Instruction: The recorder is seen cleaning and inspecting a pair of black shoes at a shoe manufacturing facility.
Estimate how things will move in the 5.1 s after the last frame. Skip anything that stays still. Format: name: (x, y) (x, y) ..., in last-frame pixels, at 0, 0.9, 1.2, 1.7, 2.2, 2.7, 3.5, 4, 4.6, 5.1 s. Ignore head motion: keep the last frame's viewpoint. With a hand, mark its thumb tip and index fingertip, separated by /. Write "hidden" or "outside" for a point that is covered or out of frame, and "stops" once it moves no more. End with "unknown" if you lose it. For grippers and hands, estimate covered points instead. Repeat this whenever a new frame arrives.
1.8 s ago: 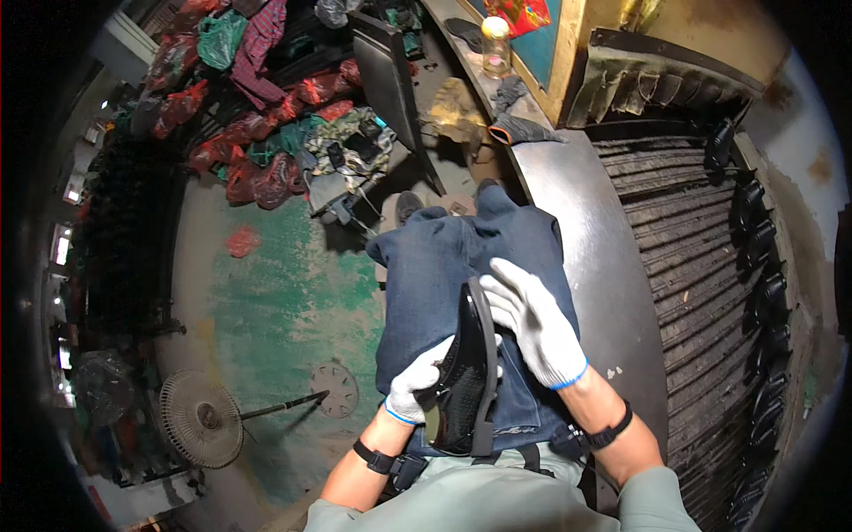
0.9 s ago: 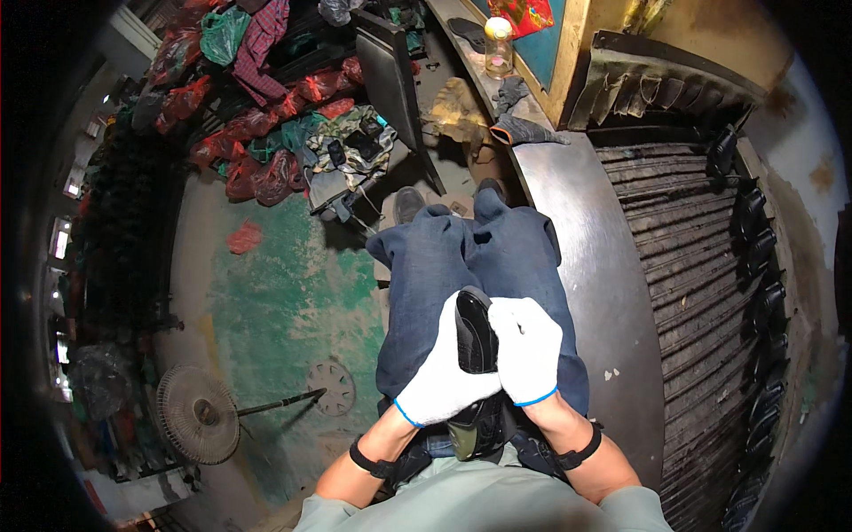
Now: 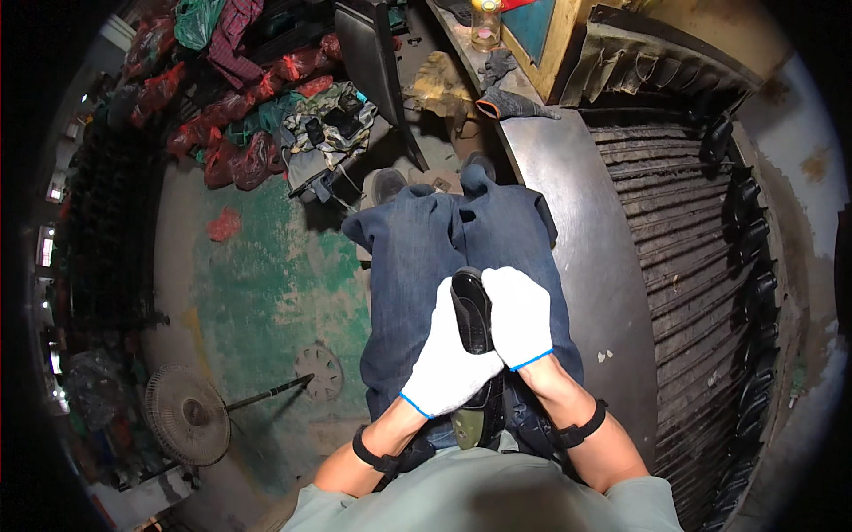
glossy black leather shoe: (474, 356) (466, 346) (465, 341) (488, 363) (482, 374) (447, 370) (451, 360) (446, 359) (443, 359) (459, 350)
left hand: (511, 352)/(471, 280) (493, 364)/(445, 281) (490, 364)/(444, 283) (509, 346)/(481, 307) (491, 354)/(459, 293) (447, 337)/(395, 294) (438, 327)/(384, 287) (424, 330)/(394, 289) (379, 313)/(400, 298) (412, 313)/(409, 276)
right hand: (487, 288)/(482, 282) (454, 322)/(465, 283) (459, 322)/(472, 282) (501, 311)/(504, 273) (478, 414)/(509, 350) (463, 402)/(466, 363) (466, 422)/(454, 369) (470, 420)/(450, 374) (471, 421)/(452, 376) (475, 406)/(484, 351)

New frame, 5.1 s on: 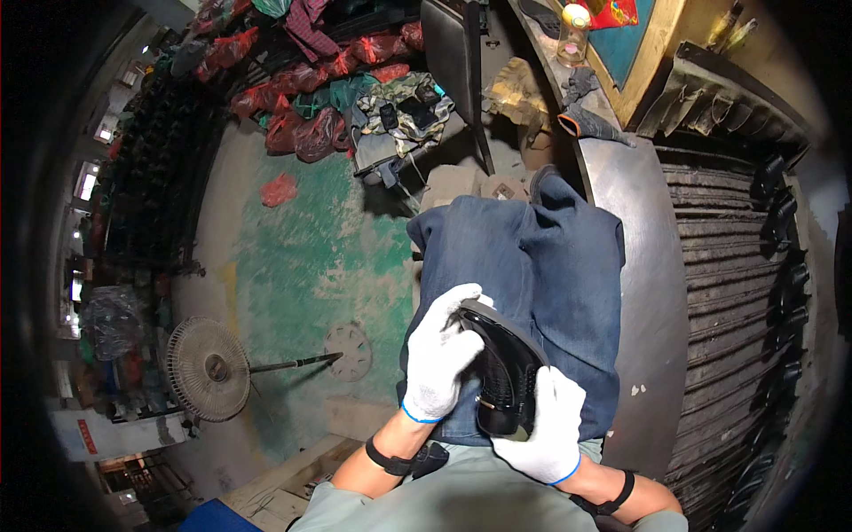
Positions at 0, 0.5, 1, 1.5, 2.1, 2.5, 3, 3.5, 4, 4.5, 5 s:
glossy black leather shoe: (505, 372) (523, 370) (535, 367) (543, 368) (545, 380) (552, 374) (540, 347) (552, 396) (573, 331) (692, 335) (728, 373)
left hand: (470, 329)/(472, 290) (531, 346)/(525, 282) (509, 294)/(516, 247) (493, 242)/(538, 252) (511, 244)/(529, 290) (541, 268)/(544, 247) (481, 323)/(522, 326) (503, 339)/(547, 357) (549, 292)/(585, 303) (641, 307)/(643, 287) (614, 289)/(621, 275)
right hand: (504, 427)/(528, 377) (496, 441)/(560, 348) (548, 422)/(535, 355) (576, 403)/(517, 375) (574, 396)/(514, 380) (568, 391)/(529, 363) (549, 362)/(578, 313) (569, 382)/(624, 316) (627, 372)/(634, 322) (670, 365)/(685, 357) (699, 382)/(732, 382)

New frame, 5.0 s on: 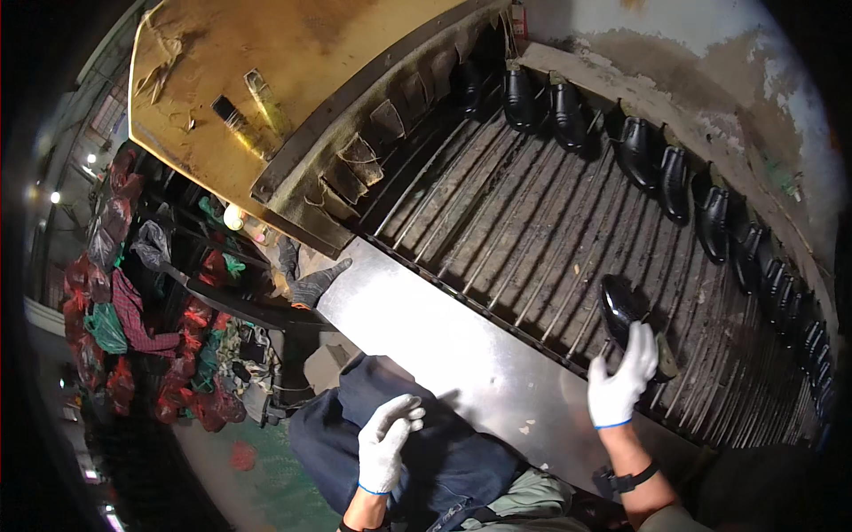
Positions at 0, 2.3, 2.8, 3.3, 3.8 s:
left hand: (405, 420)/(408, 399) (361, 474)/(337, 457) (373, 507)/(345, 498) (394, 505)/(398, 498) (425, 510)/(417, 500)
right hand: (602, 357)/(636, 322) (532, 351)/(542, 337) (486, 362)/(491, 339) (461, 364)/(455, 350) (418, 352)/(423, 337)

